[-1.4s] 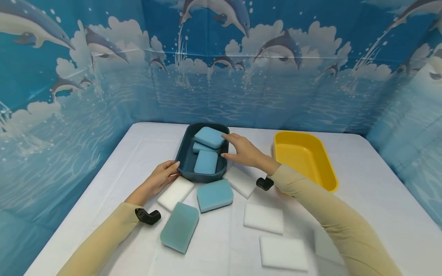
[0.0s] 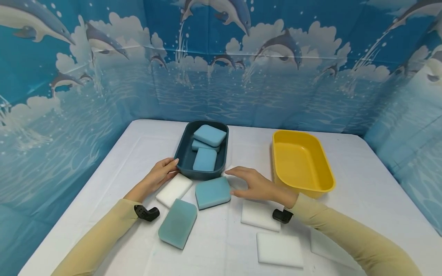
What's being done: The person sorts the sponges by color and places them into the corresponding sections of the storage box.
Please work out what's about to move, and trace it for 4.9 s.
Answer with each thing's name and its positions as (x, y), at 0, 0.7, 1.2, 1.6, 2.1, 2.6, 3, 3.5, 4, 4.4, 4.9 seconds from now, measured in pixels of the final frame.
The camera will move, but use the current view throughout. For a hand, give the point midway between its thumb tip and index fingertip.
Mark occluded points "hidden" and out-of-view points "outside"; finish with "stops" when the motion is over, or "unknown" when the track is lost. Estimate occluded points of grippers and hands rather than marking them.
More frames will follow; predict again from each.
light blue sponge: (213, 192) (213, 192) (213, 193) (213, 193) (215, 193) (219, 191) (219, 191) (216, 182) (213, 163) (209, 155) (206, 150)
right hand: (234, 183) (229, 187) (227, 190) (226, 189) (229, 188) (233, 189) (233, 188) (231, 179) (228, 162) (223, 155) (219, 150)

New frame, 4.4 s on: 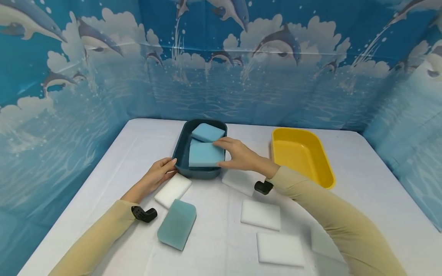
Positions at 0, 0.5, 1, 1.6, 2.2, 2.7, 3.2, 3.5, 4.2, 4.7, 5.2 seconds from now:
light blue sponge: (207, 154) (204, 149) (205, 147) (207, 142) stops
right hand: (221, 154) (218, 149) (219, 147) (220, 143) (220, 142) (219, 143) (218, 142) (216, 145) (207, 162) (198, 179) (192, 196)

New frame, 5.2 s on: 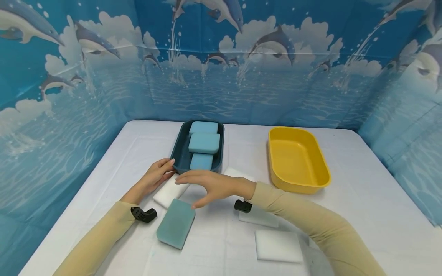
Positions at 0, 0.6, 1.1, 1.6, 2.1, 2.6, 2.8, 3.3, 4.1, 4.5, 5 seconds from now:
gray-teal sponge: (175, 224) (175, 224) (175, 224) (175, 225) (178, 227) (182, 226) (185, 225) (190, 216) (201, 185) (204, 166) (202, 158)
right hand: (190, 195) (188, 210) (188, 219) (185, 221) (187, 222) (193, 222) (195, 221) (202, 213) (213, 184) (215, 166) (212, 159)

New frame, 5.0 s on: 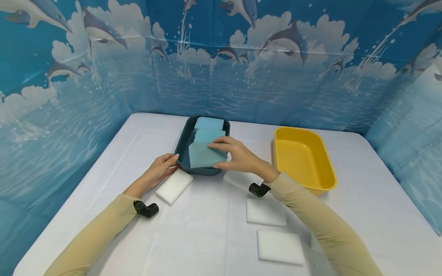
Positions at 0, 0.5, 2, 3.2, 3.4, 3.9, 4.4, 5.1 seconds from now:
left hand: (185, 155) (185, 155) (184, 155) (181, 175) (187, 180) (196, 187) (200, 190) (193, 193)
right hand: (218, 157) (216, 155) (218, 153) (238, 165) (245, 170) (289, 171) (336, 174) (345, 177)

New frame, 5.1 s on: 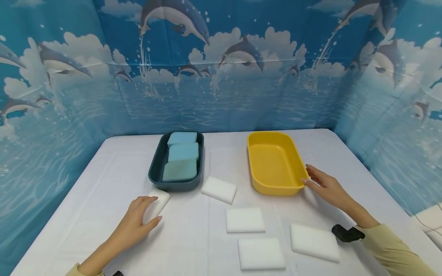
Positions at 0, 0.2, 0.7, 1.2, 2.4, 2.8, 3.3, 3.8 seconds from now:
white sponge: (156, 205) (156, 205) (155, 205) (155, 206) (177, 207) (191, 203) (205, 195) (218, 187)
left hand: (166, 208) (163, 207) (160, 207) (159, 208) (180, 212) (194, 208) (208, 199) (219, 189)

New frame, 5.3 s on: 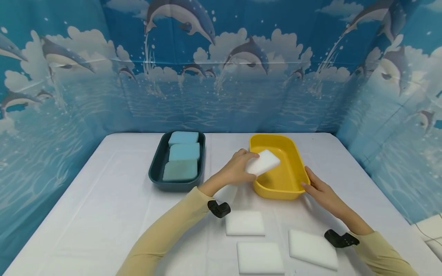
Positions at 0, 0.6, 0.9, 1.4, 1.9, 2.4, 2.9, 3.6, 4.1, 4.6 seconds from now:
white sponge: (262, 163) (267, 159) (270, 159) (273, 158) (277, 157) (271, 169) stops
left hand: (265, 166) (270, 161) (273, 161) (276, 161) (279, 159) (280, 156) (275, 153) (259, 159) (254, 169) (243, 179)

